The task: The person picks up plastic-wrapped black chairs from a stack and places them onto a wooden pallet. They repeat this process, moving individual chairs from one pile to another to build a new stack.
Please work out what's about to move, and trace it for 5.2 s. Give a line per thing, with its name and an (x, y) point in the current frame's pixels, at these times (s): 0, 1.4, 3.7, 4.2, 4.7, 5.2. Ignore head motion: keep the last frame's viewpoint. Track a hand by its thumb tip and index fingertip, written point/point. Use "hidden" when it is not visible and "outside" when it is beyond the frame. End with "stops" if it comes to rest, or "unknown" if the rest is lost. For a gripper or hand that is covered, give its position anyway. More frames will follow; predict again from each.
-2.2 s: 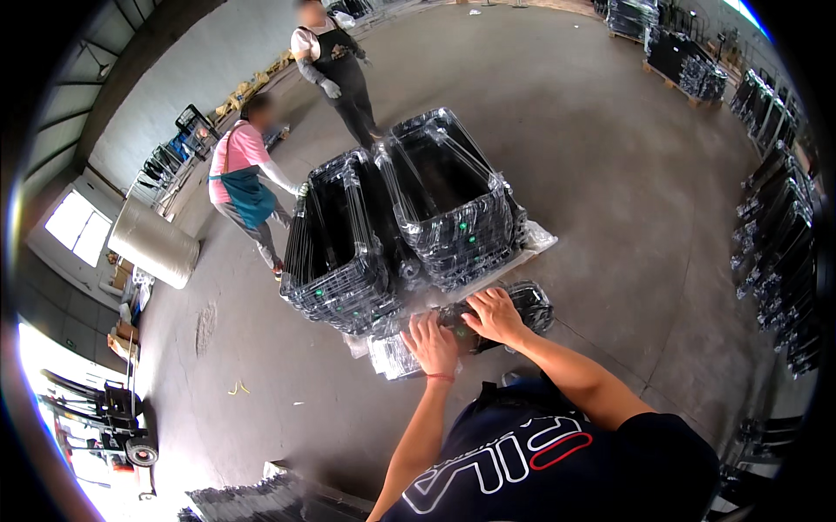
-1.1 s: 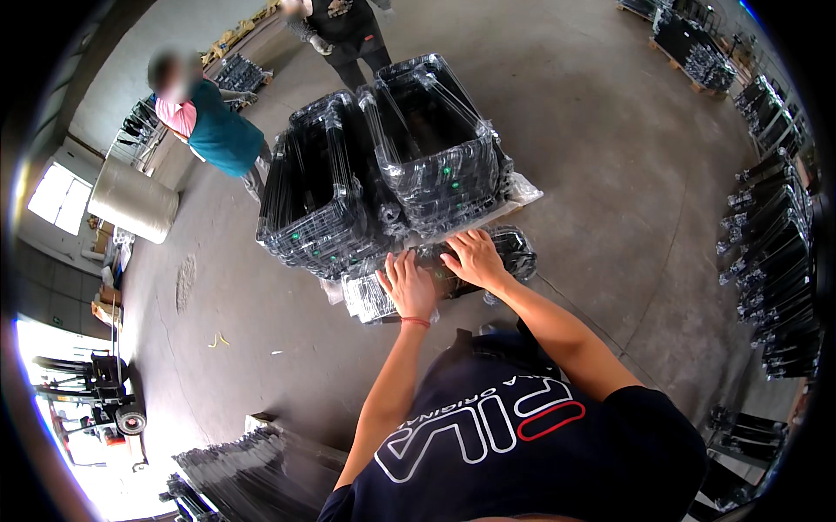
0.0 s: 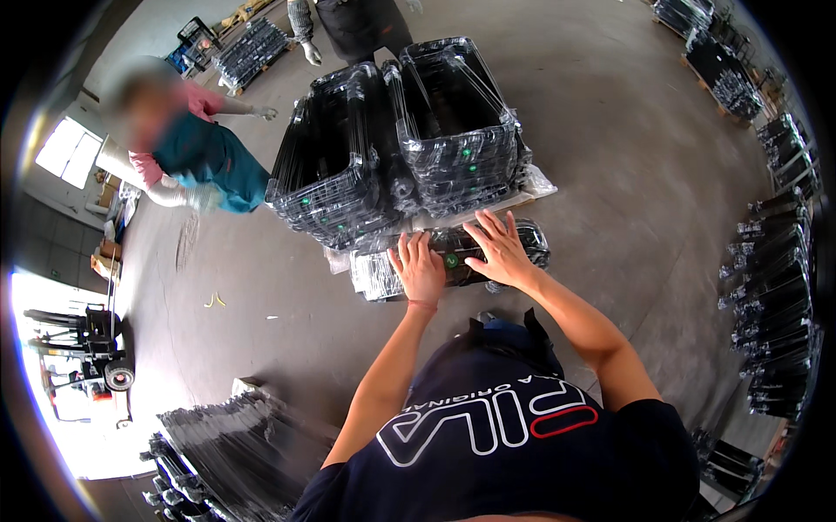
plastic-wrapped black chair frame bundle: (451, 260) (462, 240) hidden hidden hidden hidden
left hand: (431, 252)/(427, 235) (487, 407)/(496, 399) unknown
right hand: (471, 259)/(470, 224) (478, 247)/(480, 218) outside unknown

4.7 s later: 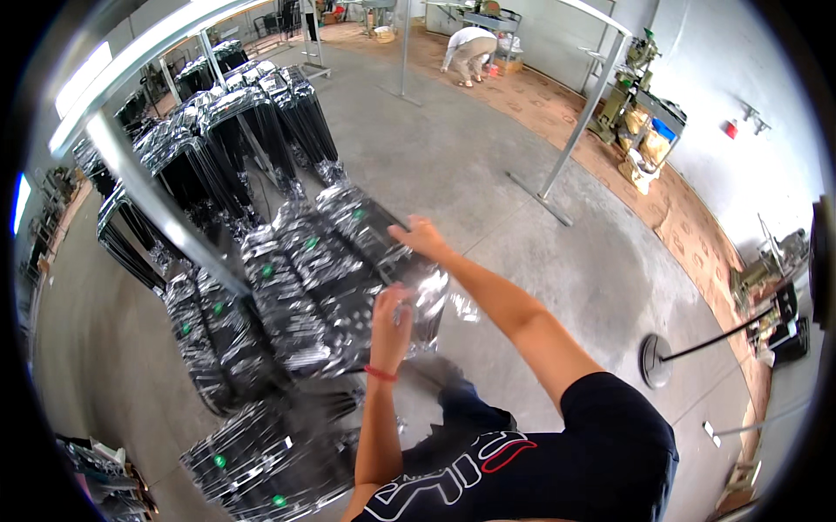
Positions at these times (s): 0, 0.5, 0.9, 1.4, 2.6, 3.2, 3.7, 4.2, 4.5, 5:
plastic-wrapped black chair frame bundle: (379, 243) (373, 248) (388, 241) (425, 211) (573, 505) hidden hidden hidden hidden hidden
left hand: (405, 314)/(411, 299) (395, 277)/(380, 258) (399, 257)/(374, 252) (425, 215)/(421, 235) outside/(568, 517) unknown
right hand: (389, 235)/(407, 226) (364, 237)/(379, 229) (384, 232)/(393, 241) (408, 190)/(406, 207) (555, 481)/(553, 485) unknown

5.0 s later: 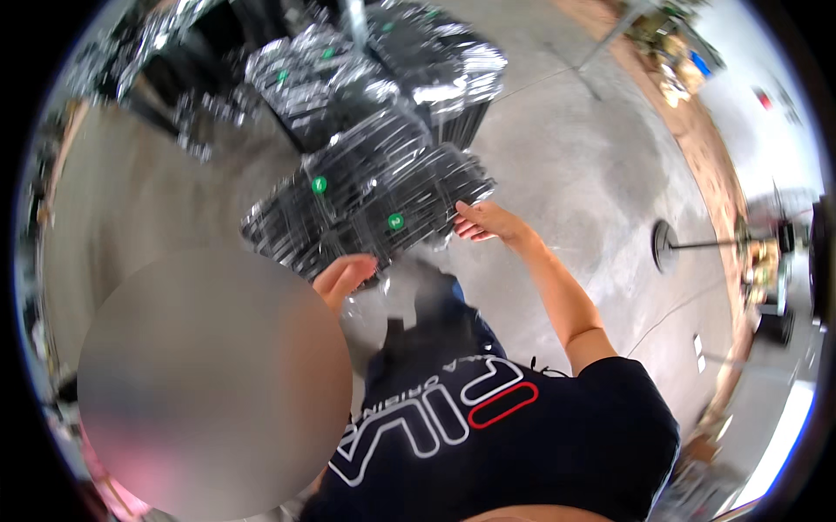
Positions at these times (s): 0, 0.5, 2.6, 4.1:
plastic-wrapped black chair frame bundle: (397, 218) (395, 224) (124, 448) (109, 445)
left hand: (358, 272)/(371, 267) (320, 292)/(330, 269) (159, 469)/(155, 462) (157, 463)/(157, 461)
right hand: (462, 205)/(458, 217) (458, 190)/(445, 189) (124, 394)/(127, 398) (117, 410)/(120, 411)

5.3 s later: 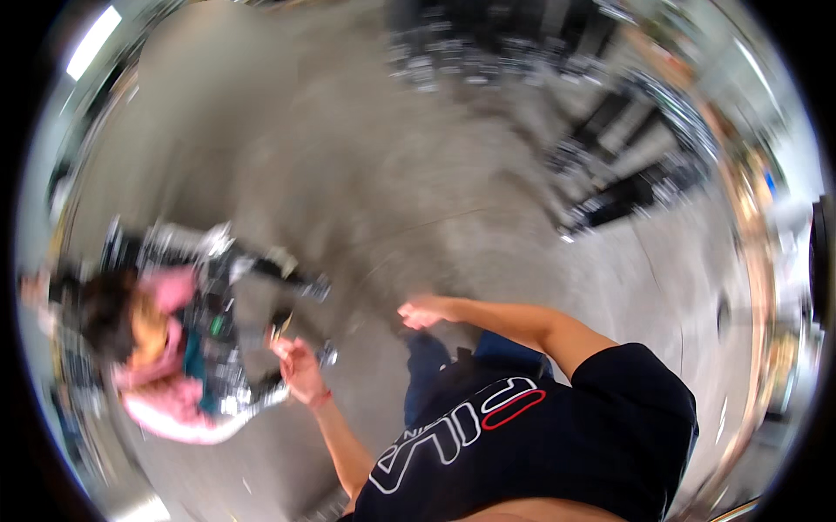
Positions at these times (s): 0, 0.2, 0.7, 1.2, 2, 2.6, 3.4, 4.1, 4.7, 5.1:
plastic-wrapped black chair frame bundle: hidden hidden (700, 125) (700, 125) (700, 125) (699, 114) (703, 119) (747, 158) (763, 218) (762, 265)
left hand: (286, 359)/(277, 339) (409, 295)/(409, 275) (679, 262)/(685, 260) (720, 227)/(721, 228) (685, 119)/(679, 109) (699, 120)/(691, 111) (698, 113)/(698, 128) (738, 167)/(738, 178) (752, 254)/(751, 267) (745, 322)/(744, 326)
right hand: (406, 314)/(405, 319) (567, 311)/(557, 309) (685, 349)/(679, 341) (728, 323)/(723, 320) (736, 183)/(731, 182) (692, 108)/(686, 114) (680, 102)/(679, 108) (722, 137)/(724, 142) (736, 217)/(739, 220) (730, 268)/(737, 274)

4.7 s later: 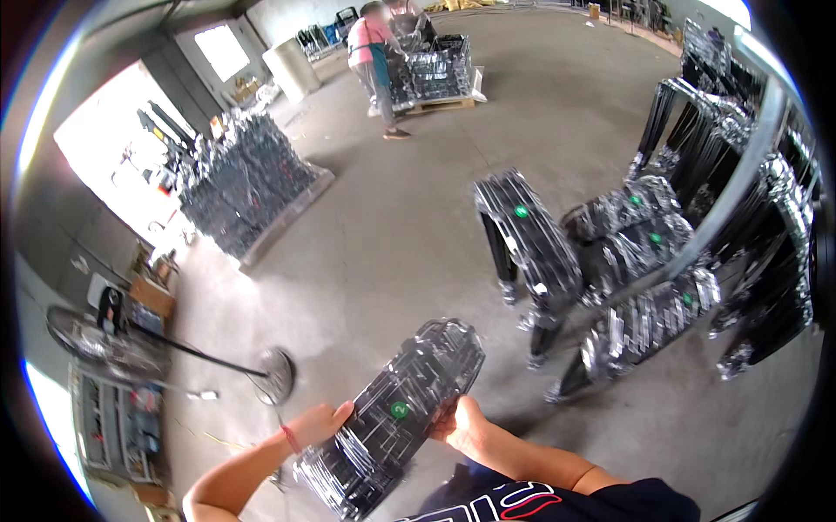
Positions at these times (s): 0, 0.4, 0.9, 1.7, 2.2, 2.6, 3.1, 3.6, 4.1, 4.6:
plastic-wrapped black chair frame bundle: (392, 418) (317, 220) (355, 98) (368, 54) (394, 9) hidden hidden hidden hidden hidden
left hand: (351, 404)/(338, 425) (286, 247)/(281, 277) (330, 125)/(318, 142) (354, 77)/(356, 84) (411, 63)/(416, 66) (403, 149)/(403, 161) (474, 305)/(468, 315) (631, 340)/(639, 346) (657, 317)/(659, 298) (670, 307)/(642, 314)
right hand: (445, 396)/(435, 399) (359, 230)/(345, 228) (380, 118)/(372, 115) (389, 63)/(384, 61) (439, 130)/(441, 135) (365, 256)/(375, 256) (404, 344)/(419, 344) (635, 385)/(638, 374) (685, 320)/(681, 333) (687, 316)/(679, 319)

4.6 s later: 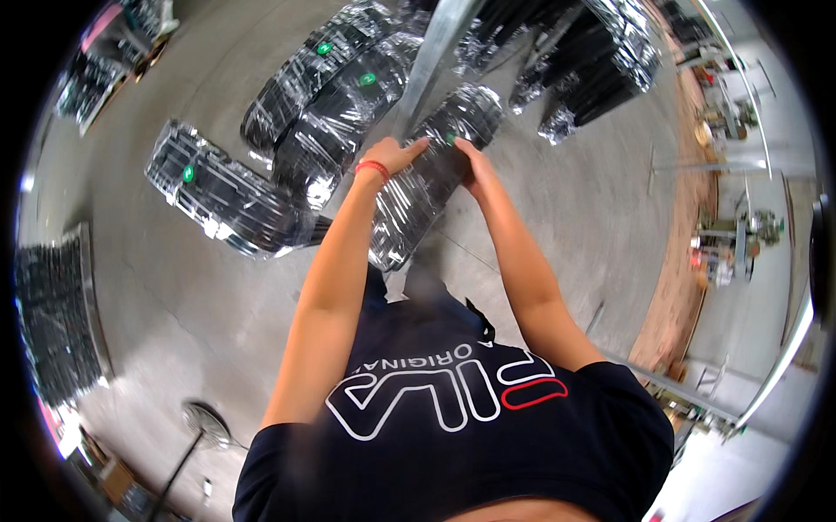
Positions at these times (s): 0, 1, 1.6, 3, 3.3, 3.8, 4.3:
plastic-wrapped black chair frame bundle: (428, 172) (395, 363) (187, 397) hidden hidden hidden hidden
plastic-wrapped black chair frame bundle: (219, 193) (219, 193) (219, 193) (219, 193) (219, 193) (219, 193) (213, 177)
left hand: (427, 143)/(398, 163) (376, 370)/(356, 386) (165, 414)/(180, 419) unknown
right hand: (458, 139)/(449, 143) (420, 349)/(411, 348) (173, 383)/(182, 383) unknown

